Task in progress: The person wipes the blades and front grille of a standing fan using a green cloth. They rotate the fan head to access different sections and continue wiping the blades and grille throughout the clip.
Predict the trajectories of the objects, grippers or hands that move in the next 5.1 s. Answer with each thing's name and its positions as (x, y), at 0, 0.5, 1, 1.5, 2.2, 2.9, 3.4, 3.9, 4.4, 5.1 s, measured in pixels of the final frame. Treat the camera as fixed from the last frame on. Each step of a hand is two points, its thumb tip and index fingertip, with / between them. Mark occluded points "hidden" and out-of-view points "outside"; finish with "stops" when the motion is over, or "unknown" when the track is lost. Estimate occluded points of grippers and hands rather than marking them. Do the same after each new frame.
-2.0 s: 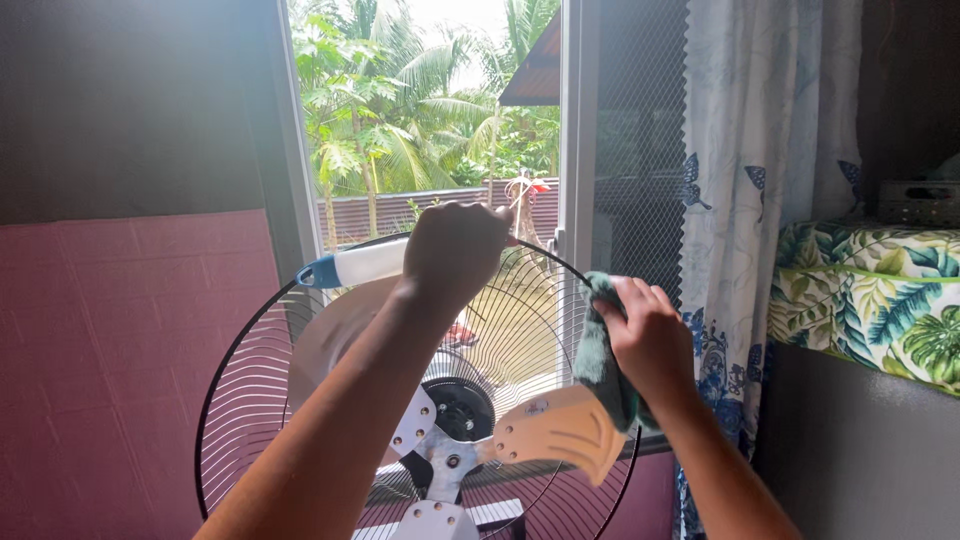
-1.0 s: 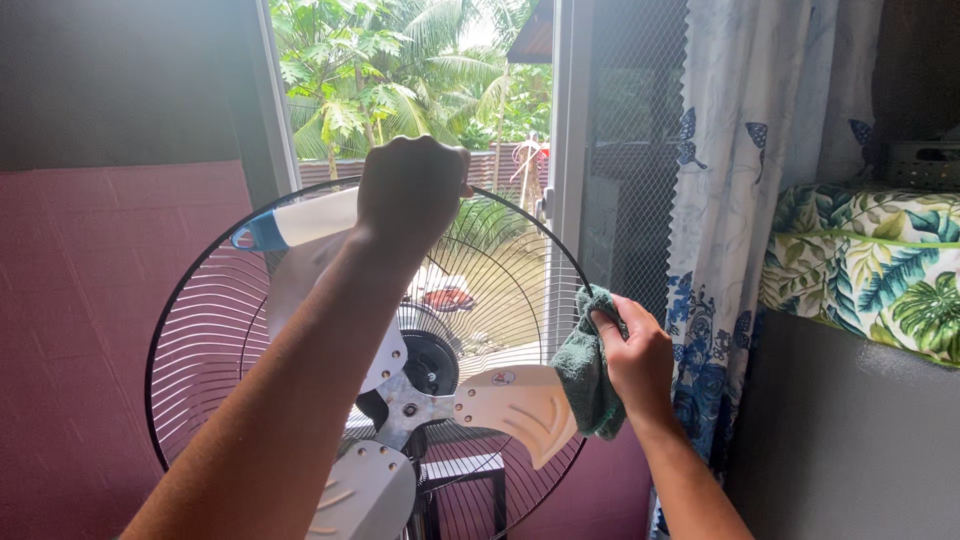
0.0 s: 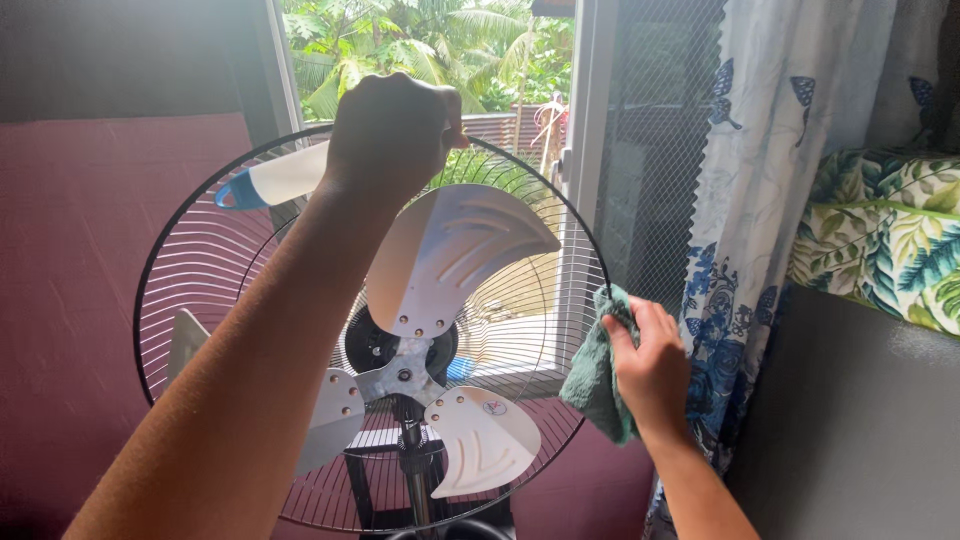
green cleaning cloth: (597, 370) (574, 434) (579, 439) (599, 458) (582, 449) (604, 421) (538, 502) (571, 477) outside outside
white and blue spray bottle: (282, 179) (295, 190) (428, 280) (484, 467) (510, 538) outside outside outside outside outside
three-blade standing fan: (403, 375) (404, 367) (410, 369) (404, 373) (400, 371) (405, 349) (411, 352) (422, 342) (423, 352) (436, 351)
left hand: (468, 129)/(452, 130) (458, 115)/(454, 120) (570, 220)/(573, 214) (597, 382)/(587, 387) (551, 456)/(558, 475) (499, 471)/(508, 479) (503, 471)/(510, 482) (425, 494)/(437, 496) (431, 497)/(442, 503) (429, 499)/(434, 506)
right hand: (606, 318)/(618, 305) (595, 385)/(606, 378) (599, 387)/(614, 381) (602, 397)/(612, 384) (593, 398)/(606, 388) (601, 370)/(607, 357) (555, 450)/(563, 446) (579, 429)/(580, 419) (477, 517)/(476, 510) (456, 510)/(454, 505)

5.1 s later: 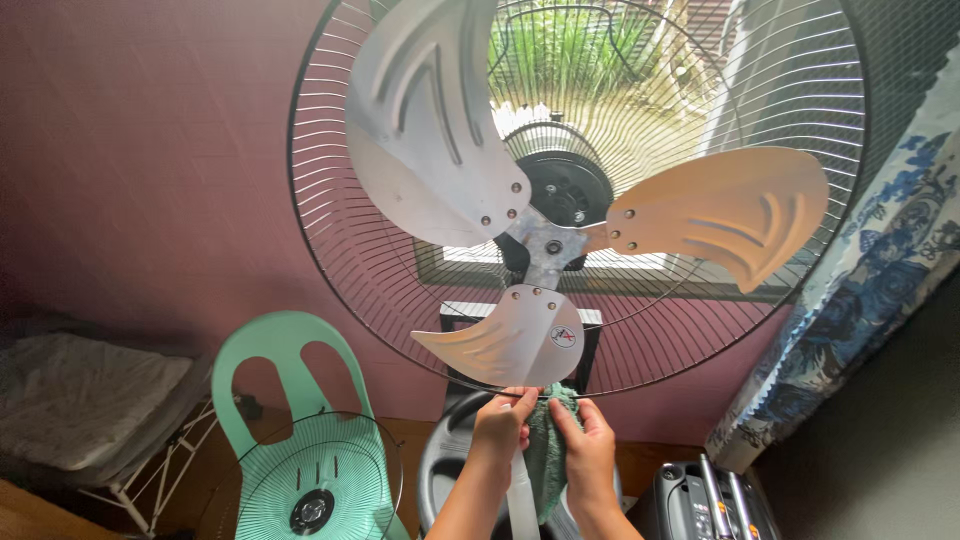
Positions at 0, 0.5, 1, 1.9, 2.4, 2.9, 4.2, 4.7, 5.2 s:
green cleaning cloth: (547, 447) (523, 456) (498, 463) (472, 458) (397, 430) (447, 443) (325, 386) (291, 368) (375, 309)
white and blue spray bottle: (522, 501) (443, 497) (420, 501) (360, 483) hidden hidden (208, 380) hidden hidden
three-blade standing fan: (554, 247) (560, 246) (572, 250) (585, 252) (568, 250) (589, 254) (477, 262) (476, 253) (534, 258)
left hand: (530, 391)/(533, 397) (450, 381)/(463, 391) (457, 384)/(461, 387) (421, 362)/(424, 357) (377, 338)/(389, 331) (382, 346)/(391, 335) (319, 277)/(321, 282) (332, 342)/(338, 337) (384, 359)/(386, 355)
right hand: (559, 406)/(556, 401) (545, 408)/(539, 407) (534, 410)/(519, 420) (513, 410)/(498, 407) (438, 382)/(421, 376) (493, 402)/(469, 404) (362, 314)/(329, 314) (275, 393)/(289, 350) (340, 372)/(323, 345)

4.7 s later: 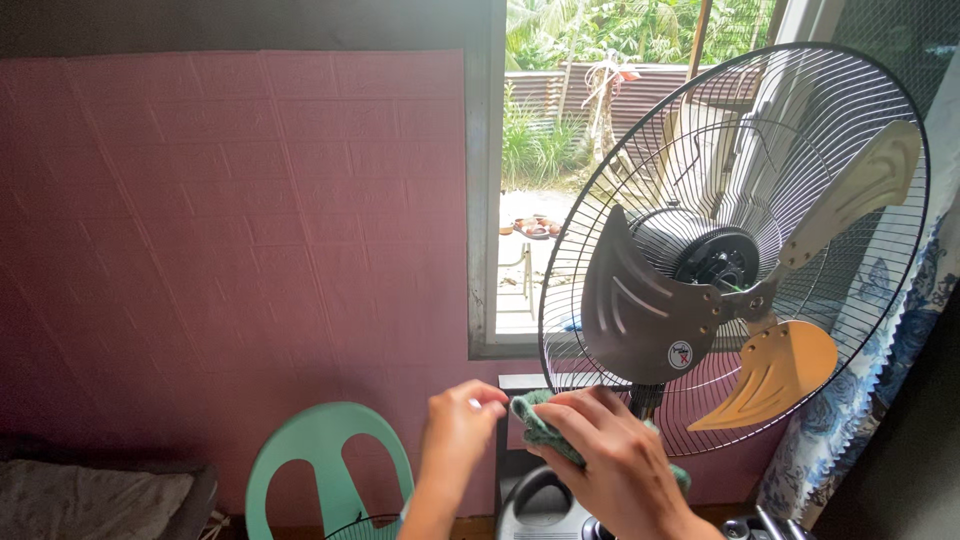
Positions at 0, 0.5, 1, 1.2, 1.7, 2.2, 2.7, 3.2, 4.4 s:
green cleaning cloth: (546, 424) (588, 363) (598, 323) (594, 332) (602, 293) (596, 325) (620, 249) (634, 227) (669, 161)
white and blue spray bottle: hidden hidden hidden (463, 479) (463, 458) (455, 428) (446, 396) (436, 360) hidden
three-blade standing fan: (753, 301) (747, 304) (750, 310) (745, 305) (732, 300) (736, 304) (745, 308) (757, 310) (758, 316)
left hand: (501, 404)/(500, 399) (552, 414)/(548, 411) (571, 417)/(548, 427) (551, 383)/(531, 379) (548, 348)/(528, 359) (539, 353)/(516, 363) (537, 326)/(509, 308) (549, 252)/(534, 252) (572, 211)/(565, 177)
right hand: (534, 451)/(539, 407) (561, 427)/(535, 403) (535, 347)/(534, 335) (532, 356)/(534, 347) (548, 270)/(527, 263) (531, 306)/(512, 294) (573, 204)/(548, 188) (596, 169)/(575, 154) (663, 151)/(694, 103)

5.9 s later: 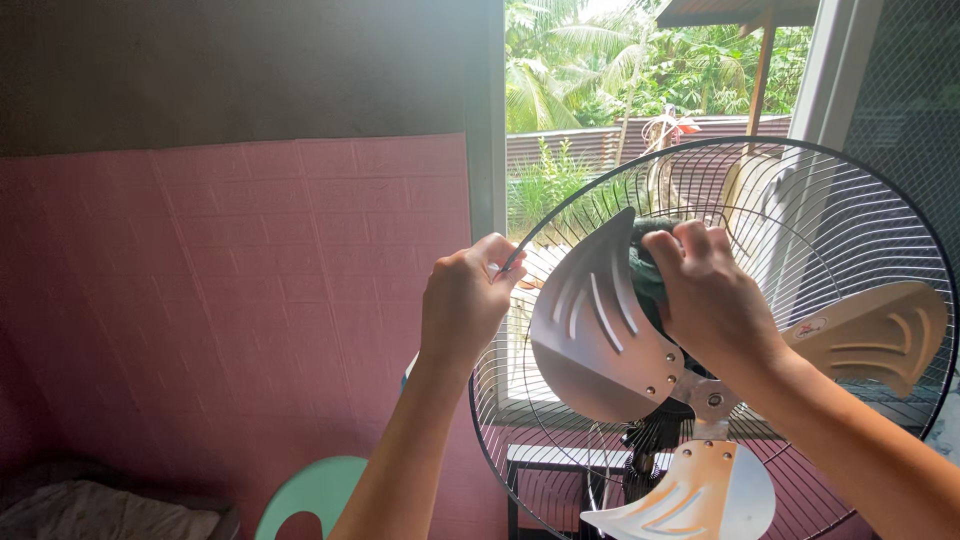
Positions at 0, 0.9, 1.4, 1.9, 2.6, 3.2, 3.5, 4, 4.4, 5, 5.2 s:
green cleaning cloth: (646, 267) (585, 315) (567, 319) (517, 343) (507, 326) (559, 338) (511, 361) (560, 347) (522, 378) (510, 410) (519, 403)
white and blue spray bottle: (411, 370) hidden hidden hidden hidden hidden (363, 461) hidden hidden hidden hidden
three-blade standing fan: (713, 399) (703, 401) (695, 392) (709, 395) (710, 397) (707, 399) (707, 400) (700, 396) (699, 395) (696, 396) (687, 394)
left hand: (523, 264)/(515, 260) (511, 267)/(511, 264) (511, 268)/(509, 261) (515, 272)/(513, 260) (519, 271)/(515, 261) (494, 326)/(489, 299) (488, 352)/(483, 303) (486, 355)/(486, 304) stops
right hand: (665, 298)/(653, 244) (613, 317)/(581, 307) (600, 337)/(570, 318) (531, 340)/(505, 329) (512, 366)/(505, 354) (580, 374)/(559, 359) (518, 398)/(494, 386) (567, 387)/(552, 371) (528, 419)/(505, 405) (515, 449)/(496, 422) (536, 441)/(513, 419)

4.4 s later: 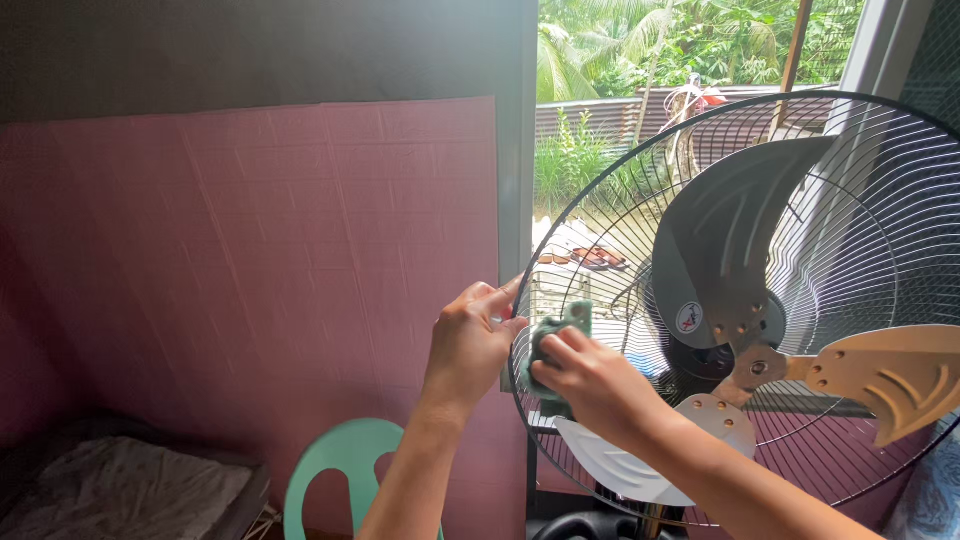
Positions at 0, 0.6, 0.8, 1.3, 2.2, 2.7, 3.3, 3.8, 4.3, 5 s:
green cleaning cloth: (558, 345) (545, 377) (554, 370) (545, 388) (555, 421) (563, 425) (593, 403) (575, 442) (576, 450) (585, 456)
three-blade standing fan: (756, 366) (753, 367) (744, 364) (739, 369) stops
right hand: (564, 387)/(540, 372) (549, 416)/(531, 389) (570, 409)/(548, 386) (552, 428)/(532, 394) (560, 451)/(546, 412) (568, 450)/(554, 414) (565, 431)/(580, 386) (573, 478)/(560, 429) (587, 484)/(570, 448) (601, 488)/(581, 452)

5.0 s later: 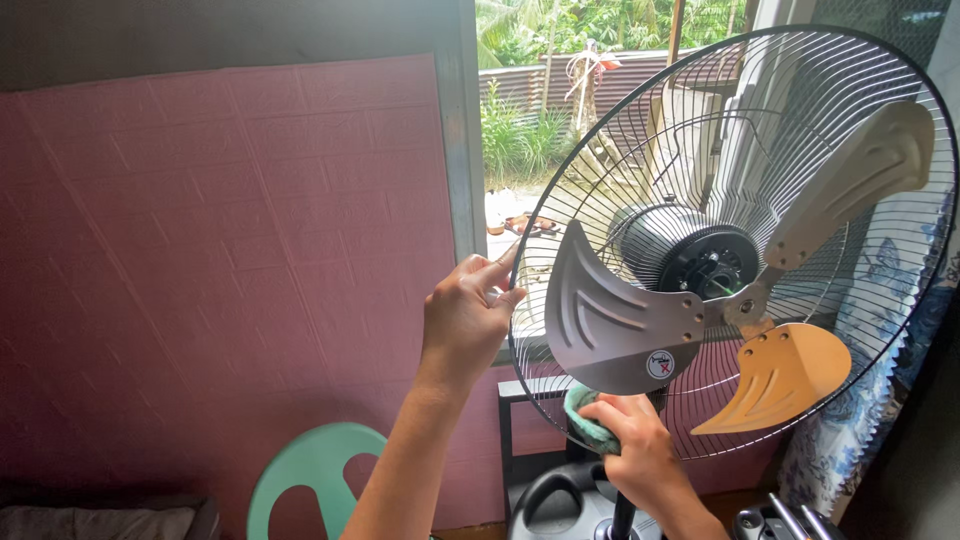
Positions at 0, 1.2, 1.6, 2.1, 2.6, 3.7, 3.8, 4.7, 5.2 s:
green cleaning cloth: (588, 415) (636, 419) (596, 431) (603, 429) (592, 444) (588, 440) (590, 447) (601, 428) (645, 403)
three-blade standing fan: (744, 306) (730, 309) (693, 313) (670, 312) (672, 313) (650, 314) (653, 315) (734, 314) (734, 315)
left hand: (525, 293)/(523, 249) (509, 296)/(512, 238) (505, 290)/(510, 239) (501, 301)/(503, 244) (496, 300)/(497, 245) (496, 301)/(497, 246) (496, 301)/(498, 246) (506, 294)/(509, 248) (497, 289)/(501, 247)
right hand: (607, 443)/(585, 413) (624, 397)/(652, 367) (606, 454)/(599, 411) (595, 403)/(632, 372) (595, 471)/(587, 445) (593, 468)/(590, 433) (596, 475)/(593, 441) (613, 459)/(595, 412) (642, 402)/(658, 379)

